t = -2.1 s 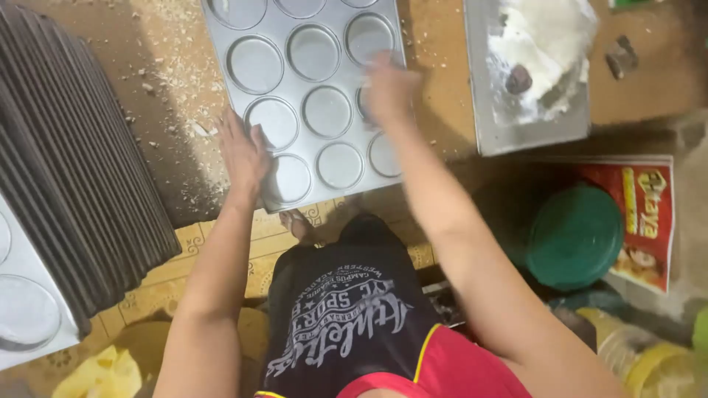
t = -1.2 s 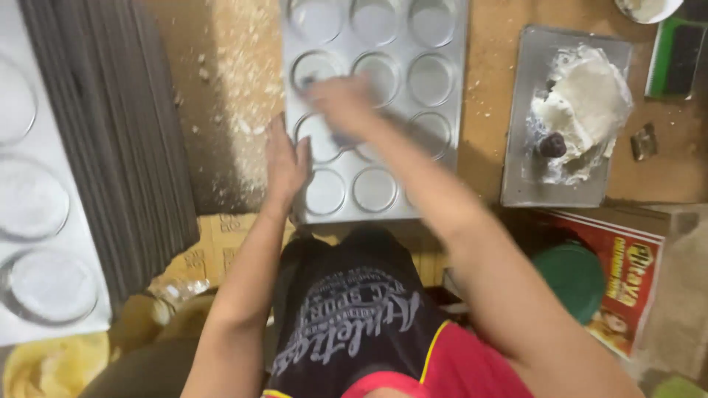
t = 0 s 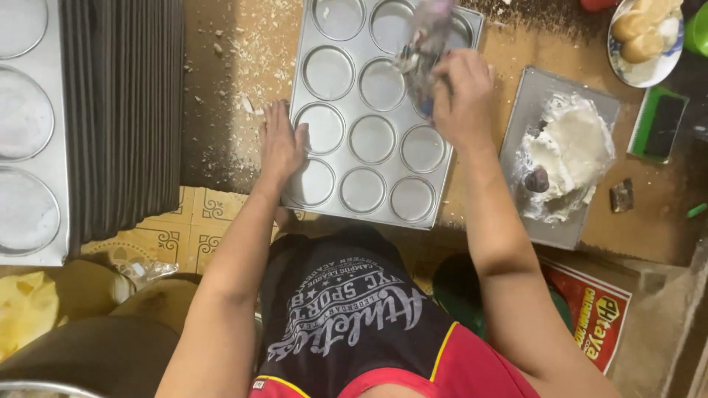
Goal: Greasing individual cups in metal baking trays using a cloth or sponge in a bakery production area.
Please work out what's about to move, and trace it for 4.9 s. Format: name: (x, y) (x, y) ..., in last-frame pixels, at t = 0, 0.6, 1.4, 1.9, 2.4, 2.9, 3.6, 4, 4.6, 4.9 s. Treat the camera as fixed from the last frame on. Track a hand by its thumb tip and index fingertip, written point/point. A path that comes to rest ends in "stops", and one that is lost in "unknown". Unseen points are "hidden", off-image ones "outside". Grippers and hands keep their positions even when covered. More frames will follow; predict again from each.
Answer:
multicolored cloth rag: (426, 53) (339, 116) (357, 111) (323, 113) (303, 112) (330, 117) (321, 125) (324, 131) (302, 118) (328, 148)
left hand: (302, 123)/(281, 101) (298, 126)/(278, 104) (302, 120)/(279, 97) (295, 124)/(276, 103) (294, 134)/(274, 104) (296, 121)/(276, 100) (291, 123)/(274, 102) (292, 124)/(274, 102) (291, 130)/(273, 102) (292, 122)/(273, 102)
right hand: (443, 84)/(439, 78) (328, 110)/(333, 97) (351, 85)/(353, 80) (330, 123)/(321, 102) (308, 120)/(295, 110) (333, 128)/(329, 106) (323, 134)/(322, 114) (329, 135)/(339, 117) (308, 122)/(297, 106) (331, 146)/(332, 134)

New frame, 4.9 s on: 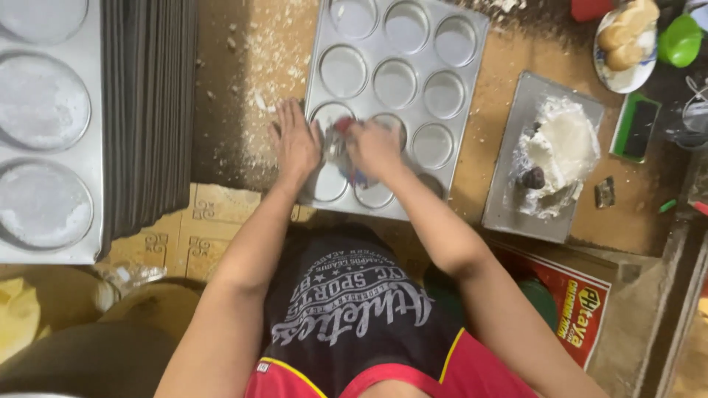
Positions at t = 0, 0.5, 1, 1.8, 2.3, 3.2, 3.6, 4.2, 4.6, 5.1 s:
multicolored cloth rag: (346, 147) (357, 113) (325, 101) (375, 83) (365, 56) (313, 97) outside (351, 66) (438, 26) (460, 4)
left hand: (314, 121)/(294, 101) (315, 121)/(293, 99) (312, 122)/(291, 101) (320, 120)/(296, 100) (319, 111)/(303, 90) (322, 123)/(311, 104) (323, 110)/(306, 88) (324, 110)/(307, 91) stops
right hand: (351, 145)/(350, 134) (355, 106)/(352, 90) (314, 82)/(326, 83) (372, 112)/(387, 84) (368, 69)/(375, 48) (316, 106)/(315, 87) (374, 5)/outside (360, 77)/(361, 74) (445, 29)/(438, 49) (479, 25)/(476, 1)

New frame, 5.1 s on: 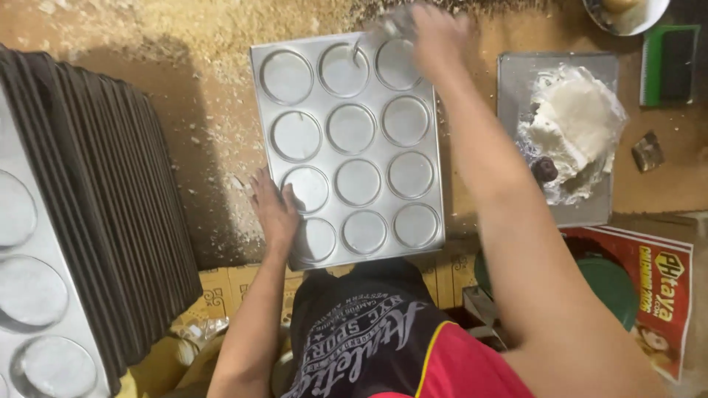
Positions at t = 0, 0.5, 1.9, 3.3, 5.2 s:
twelve-cup metal baking tray: (354, 154) (356, 158) (352, 152) (354, 151) (337, 151)
multicolored cloth rag: (393, 30) (407, 83) (357, 114) (417, 147) (459, 176)
left hand: (286, 185)/(264, 168) (291, 188)/(270, 170) (281, 186)/(263, 168) (294, 185)/(270, 163) (270, 208)/(251, 186)
right hand: (421, 43)/(409, 21) (411, 112)/(423, 93) (355, 126)/(354, 100) (428, 151)/(435, 141) (524, 169)/(543, 155)

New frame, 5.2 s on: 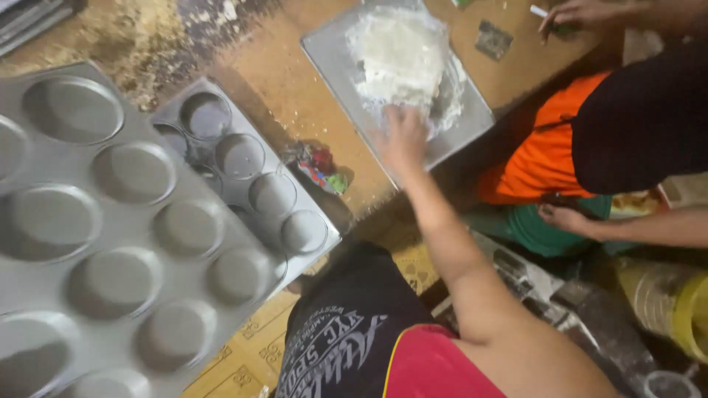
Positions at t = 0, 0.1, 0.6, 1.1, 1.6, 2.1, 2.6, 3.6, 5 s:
twelve-cup metal baking tray: (105, 249) (142, 237) (207, 211) (210, 218) (209, 214) (205, 215) (208, 220) (207, 213) (207, 209)
small dark greasing sponge: hidden (396, 115) (379, 115) (294, 234) (239, 168) (170, 102) (139, 137) (311, 140) (115, 235)
left hand: (80, 331)/(54, 322) (101, 321)/(76, 311) (187, 291)/(147, 288) (195, 304)/(162, 298) (198, 303)/(162, 296) (188, 306)/(160, 298) (184, 308)/(157, 300) (152, 335)/(136, 330) (195, 330)/(179, 312)
right hand: (371, 136)/(377, 115) (382, 130)/(392, 102) (368, 126)/(368, 116) (288, 236)/(281, 229) (239, 188)/(233, 181) (179, 122)/(171, 118) (136, 149)/(130, 141) (298, 137)/(304, 127) (110, 246)/(109, 233)

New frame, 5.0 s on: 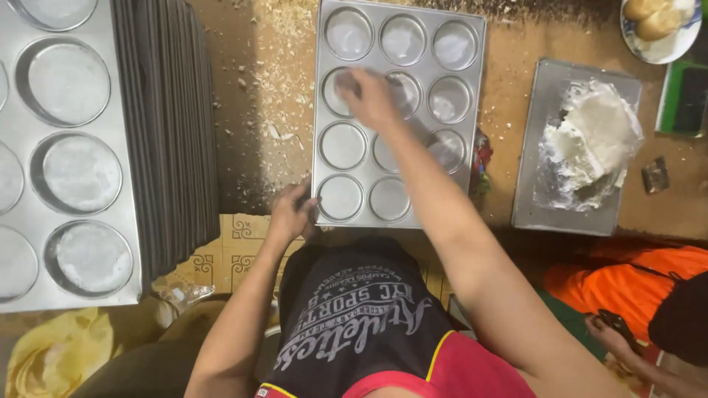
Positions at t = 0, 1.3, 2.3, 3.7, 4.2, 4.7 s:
twelve-cup metal baking tray: (396, 119) (387, 119) (397, 115) (60, 118) stops
multicolored cloth rag: (481, 158) (481, 158) (481, 158) (481, 158) (499, 149) (456, 164)
small dark greasing sponge: (345, 82) (573, 154) (341, 211) (584, 154) (569, 168) (569, 168)
left hand: (317, 201)/(311, 177) (318, 201)/(317, 198) (317, 201)/(315, 185) unknown
right hand: (340, 87)/(343, 76) (570, 151)/(573, 149) (351, 217)/(341, 203) (582, 151)/(599, 147) (476, 163)/(480, 154) (458, 175)/(459, 168)

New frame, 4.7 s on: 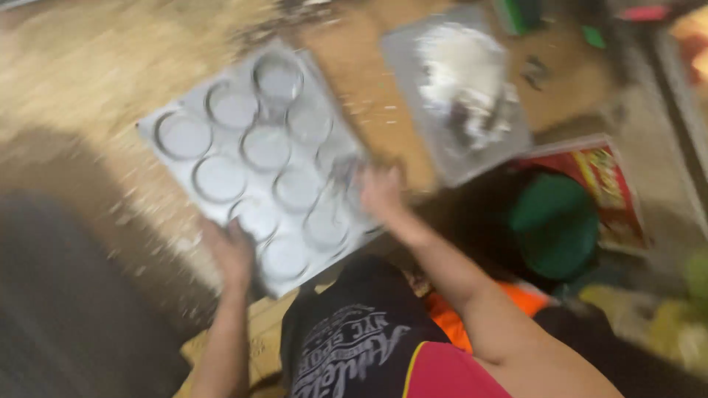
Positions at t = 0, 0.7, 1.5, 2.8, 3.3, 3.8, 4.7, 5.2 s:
twelve-cup metal baking tray: (277, 170) (276, 171) (279, 175) (282, 176) (284, 174) (291, 180) (278, 176) (286, 180)
multicolored cloth rag: (352, 180) (350, 142) (300, 82) (260, 120) (225, 140) (154, 139) (200, 128) (211, 129)
right hand: (365, 183)/(362, 176) (348, 164)/(353, 157) (303, 73)/(310, 78) (269, 122)/(274, 121) (238, 145)/(227, 139) (164, 139)/(166, 135) (217, 127)/(220, 124) (208, 126)/(205, 113)

